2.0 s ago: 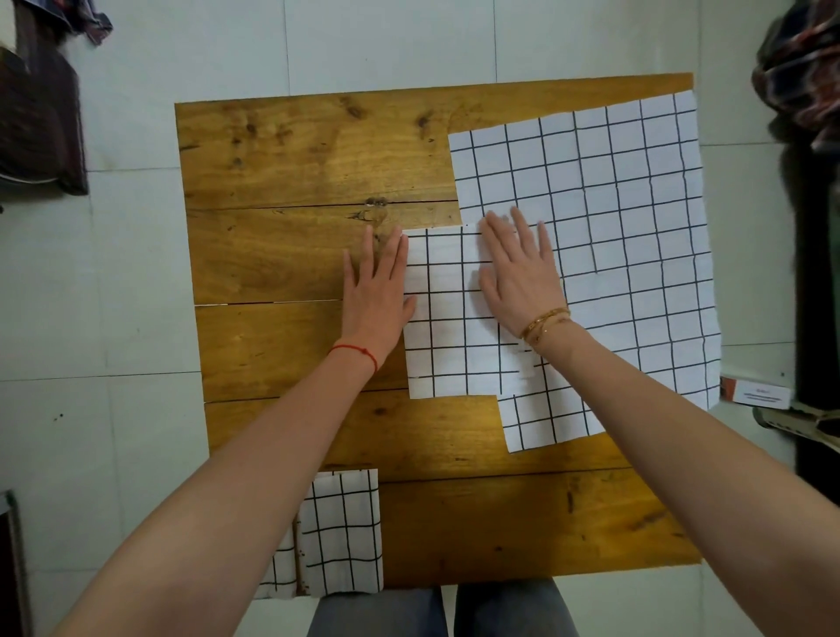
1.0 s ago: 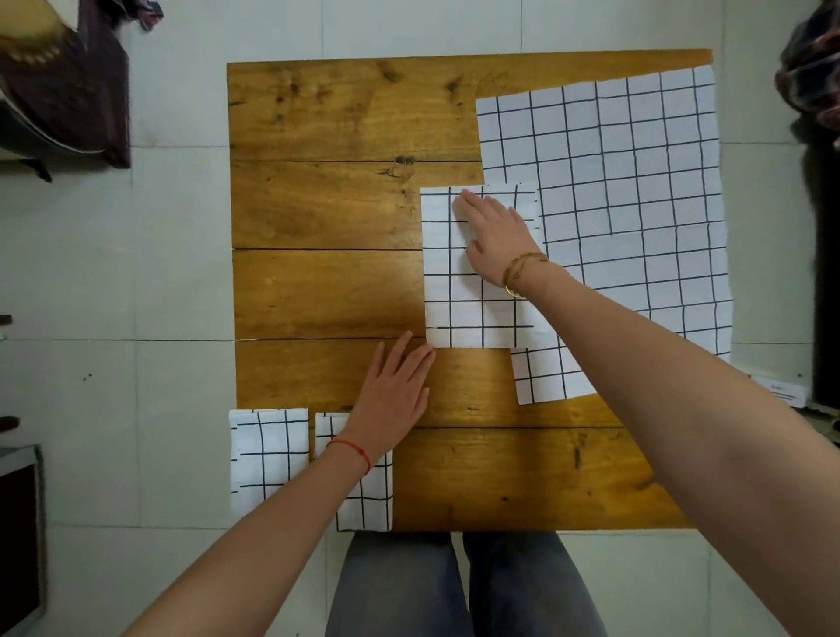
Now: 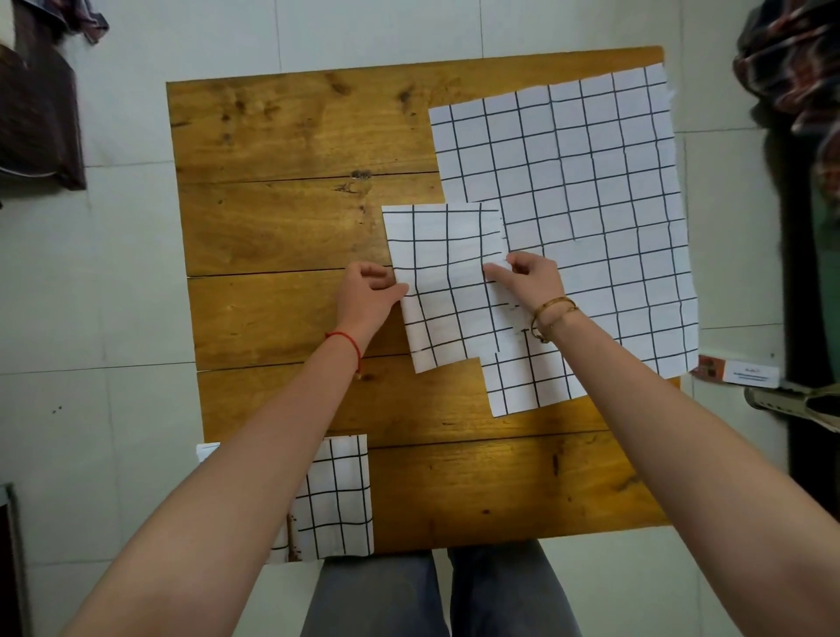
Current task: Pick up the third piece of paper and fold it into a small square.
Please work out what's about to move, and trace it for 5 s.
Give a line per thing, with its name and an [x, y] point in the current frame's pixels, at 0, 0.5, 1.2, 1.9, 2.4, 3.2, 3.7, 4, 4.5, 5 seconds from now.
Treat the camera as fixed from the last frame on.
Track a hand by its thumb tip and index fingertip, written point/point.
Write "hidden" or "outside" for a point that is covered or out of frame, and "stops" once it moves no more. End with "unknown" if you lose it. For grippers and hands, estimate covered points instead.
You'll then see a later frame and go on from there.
white grid-patterned sheet: [449, 282] [447, 274] [453, 322] [455, 318] [452, 303] stops
left hand: [406, 281]/[383, 270] [390, 278]/[361, 243] [395, 285]/[390, 288] [403, 344]/[394, 287] [412, 332]/[391, 274] [406, 354]/[395, 308] [411, 416]/[403, 373] [415, 386]/[410, 342] [412, 388]/[409, 341] [410, 333]/[379, 327]
right hand: [484, 266]/[500, 269] [506, 258]/[516, 269] [509, 282]/[519, 285] [446, 323]/[438, 285] [422, 319]/[422, 275] [433, 313]/[429, 276] [435, 321]/[425, 279] [436, 374]/[422, 332] [514, 368]/[516, 333] [461, 252]/[459, 247]

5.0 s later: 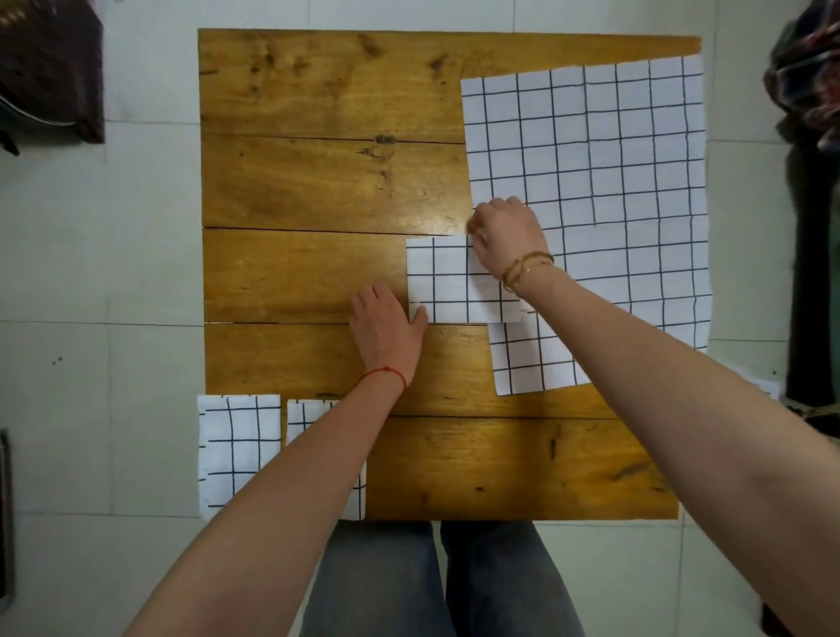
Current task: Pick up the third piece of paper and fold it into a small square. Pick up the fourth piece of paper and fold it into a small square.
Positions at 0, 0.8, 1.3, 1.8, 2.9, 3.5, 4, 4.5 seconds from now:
white grid-patterned sheet: [465, 280] [456, 306] [427, 421] [409, 474] stops
white grid-patterned sheet: [593, 221] [593, 221] [593, 221] [593, 221] [593, 221] [593, 221] [553, 224] [523, 214]
left hand: [421, 303]/[390, 295] [420, 309]/[397, 297] [394, 422]/[381, 397] [380, 482]/[365, 443] [525, 403]/[527, 378] [508, 381]/[511, 378] [470, 344]/[487, 322] [380, 222]/[388, 238]
right hand: [480, 225]/[478, 221] [492, 285]/[497, 285] [465, 408]/[470, 417] [447, 470]/[455, 466] [650, 392]/[653, 373] [644, 368]/[645, 358] [654, 340]/[645, 332] [761, 231]/[767, 240]

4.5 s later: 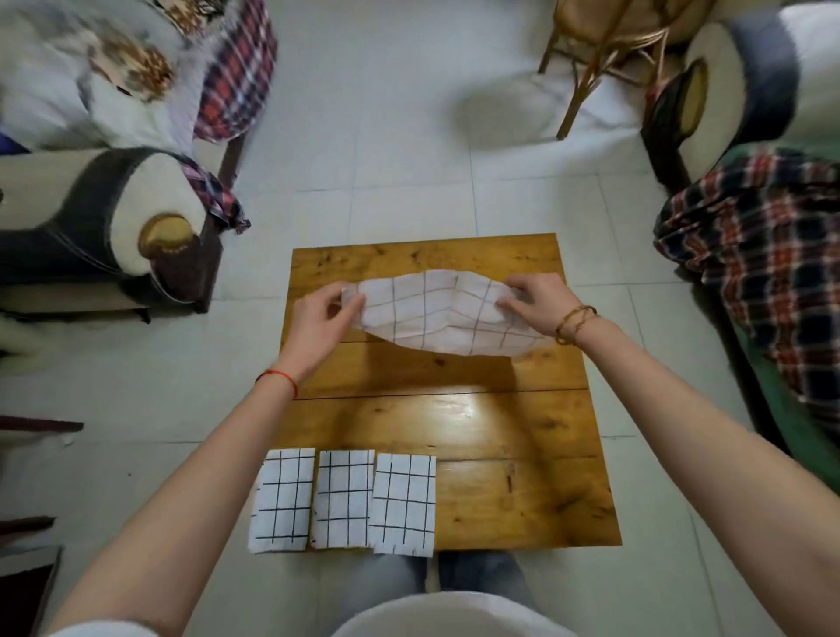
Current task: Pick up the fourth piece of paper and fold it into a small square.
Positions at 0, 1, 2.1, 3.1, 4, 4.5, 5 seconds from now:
white grid-patterned sheet: [442, 313] [410, 343] [417, 362] [423, 374] [429, 378] stops
left hand: [362, 295]/[365, 301] [294, 254]/[298, 261] [334, 345]/[342, 339] [373, 355]/[376, 332] [379, 362]/[363, 332] stops
right hand: [498, 298]/[512, 303] [480, 247]/[483, 251] [488, 334]/[473, 328] [426, 343]/[424, 324] [377, 351]/[377, 331] [416, 347]/[418, 325] [479, 336]/[492, 316]

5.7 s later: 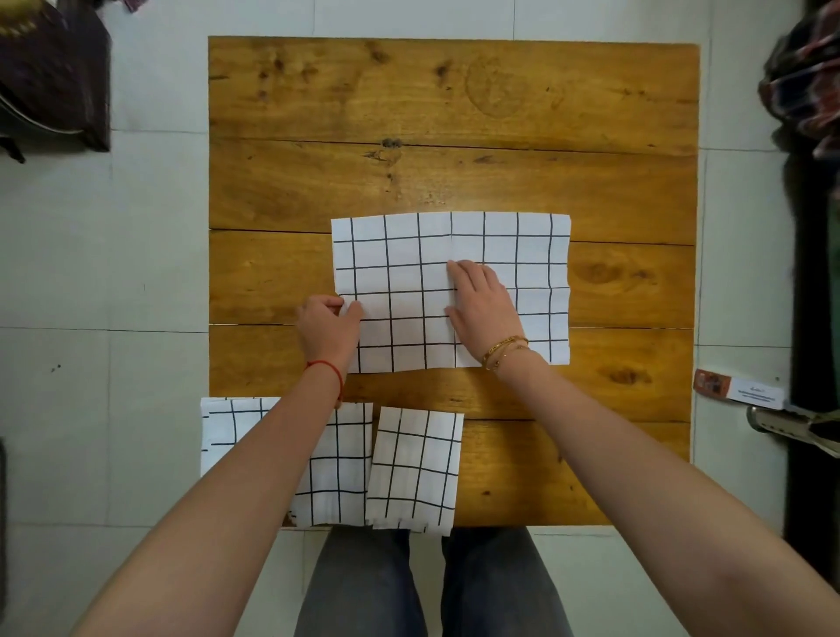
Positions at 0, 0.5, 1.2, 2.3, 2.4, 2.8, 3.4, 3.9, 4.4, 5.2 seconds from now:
white grid-patterned sheet: [453, 290] [435, 288] [471, 280] [477, 293] [476, 290] [473, 291] [476, 291] [475, 293] [474, 293] [479, 286]
left hand: [356, 301]/[340, 300] [352, 282]/[331, 255] [513, 296]/[503, 251] [432, 278]/[424, 222] [435, 276]/[423, 221] [426, 278]/[424, 221] [425, 306]/[424, 262] [419, 385]/[419, 344] [420, 369]/[429, 337] [427, 283]/[416, 273]
right hand: [451, 306]/[454, 262] [457, 310]/[434, 252] [533, 254]/[514, 280] [436, 266]/[434, 224] [433, 264]/[434, 220] [520, 258]/[527, 220] [453, 270]/[445, 231] [461, 281]/[446, 233] [526, 260]/[525, 246] [522, 279]/[539, 289]

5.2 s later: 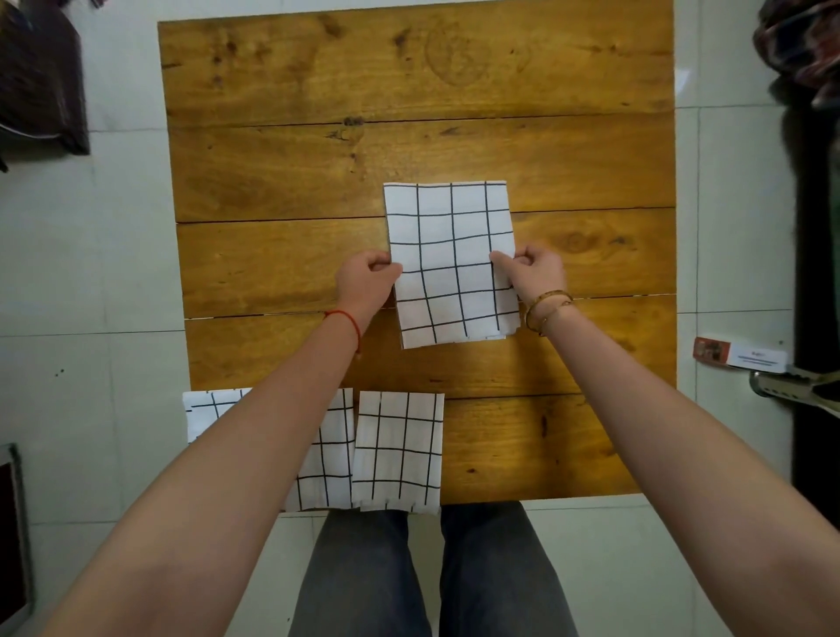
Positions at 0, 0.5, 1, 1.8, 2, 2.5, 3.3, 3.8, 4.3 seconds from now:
white grid-patterned sheet: [451, 263] [442, 263] [450, 262] [449, 297] [445, 293] stops
left hand: [398, 263]/[388, 254] [383, 267]/[389, 261] [388, 271]/[383, 263] [384, 262]/[374, 263] [390, 280]/[373, 260] [394, 309]/[393, 258] [385, 344]/[395, 300] [388, 362]/[393, 315] [383, 356]/[395, 315]
right hand: [494, 252]/[511, 262] [490, 267]/[501, 268] [503, 264]/[512, 250] [505, 252]/[505, 259] [504, 256]/[501, 252] [415, 298]/[403, 258] [434, 328]/[429, 290] [438, 354]/[432, 316] [500, 319]/[502, 324]

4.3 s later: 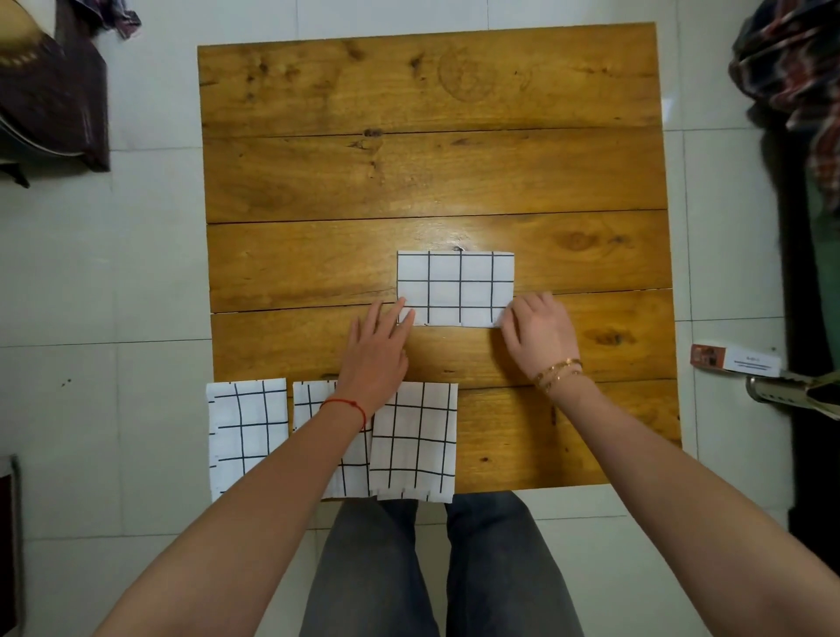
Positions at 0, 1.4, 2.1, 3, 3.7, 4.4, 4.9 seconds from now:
white grid-patterned sheet: [455, 288] [478, 365] [485, 443] [493, 436] stops
left hand: [400, 346]/[411, 308] [455, 371]/[442, 345] [472, 484]/[449, 427] [456, 494]/[457, 445] [386, 492]/[369, 449] [370, 494]/[368, 454] [316, 482]/[297, 436]
right hand: [510, 309]/[512, 315] [521, 360]/[515, 350] [534, 454]/[528, 435] [527, 464]/[535, 430] [463, 471]/[463, 438] [437, 468]/[438, 441] [368, 466]/[370, 433]

